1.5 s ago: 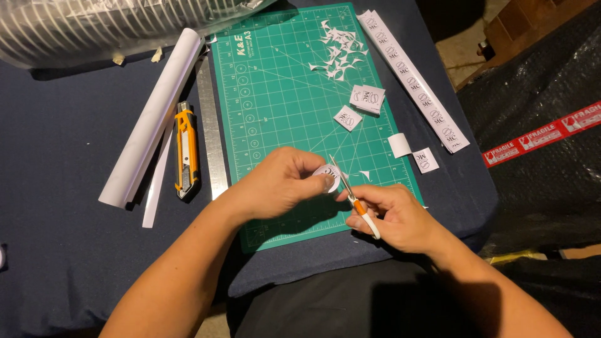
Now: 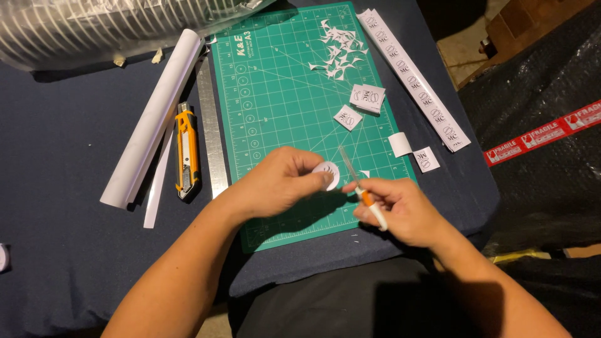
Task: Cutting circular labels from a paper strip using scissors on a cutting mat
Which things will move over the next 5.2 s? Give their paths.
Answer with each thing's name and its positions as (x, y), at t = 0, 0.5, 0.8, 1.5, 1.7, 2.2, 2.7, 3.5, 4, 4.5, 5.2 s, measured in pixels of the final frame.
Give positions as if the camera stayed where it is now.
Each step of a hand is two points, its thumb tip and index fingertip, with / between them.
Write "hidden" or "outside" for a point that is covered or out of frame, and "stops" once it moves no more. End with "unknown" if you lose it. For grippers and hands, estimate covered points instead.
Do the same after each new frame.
orange and white scissors: (362, 190) (406, 164) (407, 159) (412, 157) (417, 153) (421, 133) (420, 129) (386, 172) stops
round white MC label: (326, 176) (314, 129) (314, 82) (340, 80) stops
square white MC label: (348, 117) (348, 117) (348, 117) (345, 121) (365, 120) (385, 136) (385, 149) (393, 145) (390, 149) stops
left hand: (326, 180)/(319, 195) (304, 133)/(305, 123) (306, 88)/(299, 73) (335, 123)/(335, 113) (349, 121)/(350, 122) (370, 147)/(375, 123) (374, 148)/(377, 147) (378, 141)/(382, 149) (377, 148)/(377, 151) (376, 149)/(377, 153) (380, 152)/(381, 156)
right hand: (358, 211)/(348, 187) (390, 179)/(386, 158) (390, 176)/(387, 154) (395, 170)/(391, 149) (398, 167)/(394, 147) (384, 146)/(401, 121) (387, 145)/(401, 117) (367, 189)/(370, 183) (370, 188)/(373, 183) (372, 191)/(372, 181) (373, 192)/(372, 178)

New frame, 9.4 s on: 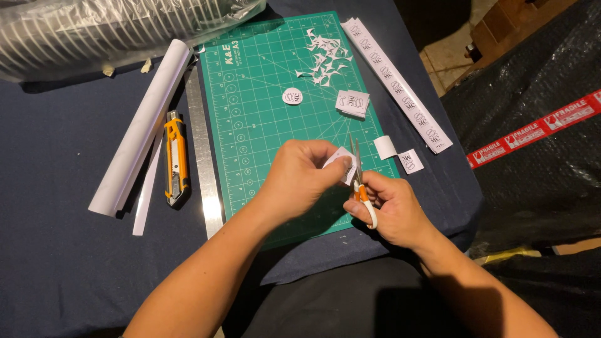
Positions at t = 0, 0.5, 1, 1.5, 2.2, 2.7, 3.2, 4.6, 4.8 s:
left hand: (346, 163)/(350, 167) (344, 164)/(349, 168) (343, 168)/(345, 174) (341, 173)/(344, 180) (343, 173)/(346, 179) (354, 160)/(353, 177) (349, 162)/(344, 182) stops

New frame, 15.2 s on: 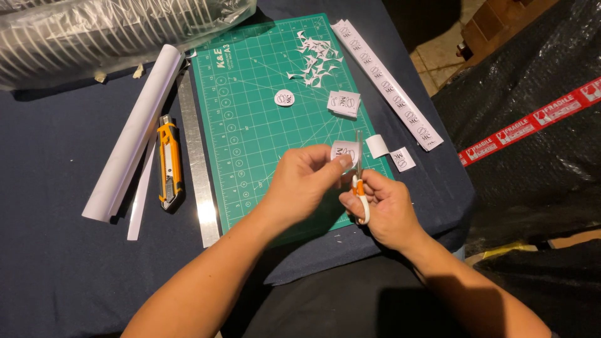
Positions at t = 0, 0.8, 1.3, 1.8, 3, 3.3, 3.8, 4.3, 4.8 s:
left hand: (351, 160)/(350, 174) (347, 164)/(343, 183) (345, 164)/(343, 180) (345, 165)/(340, 181) (342, 162)/(336, 182) stops

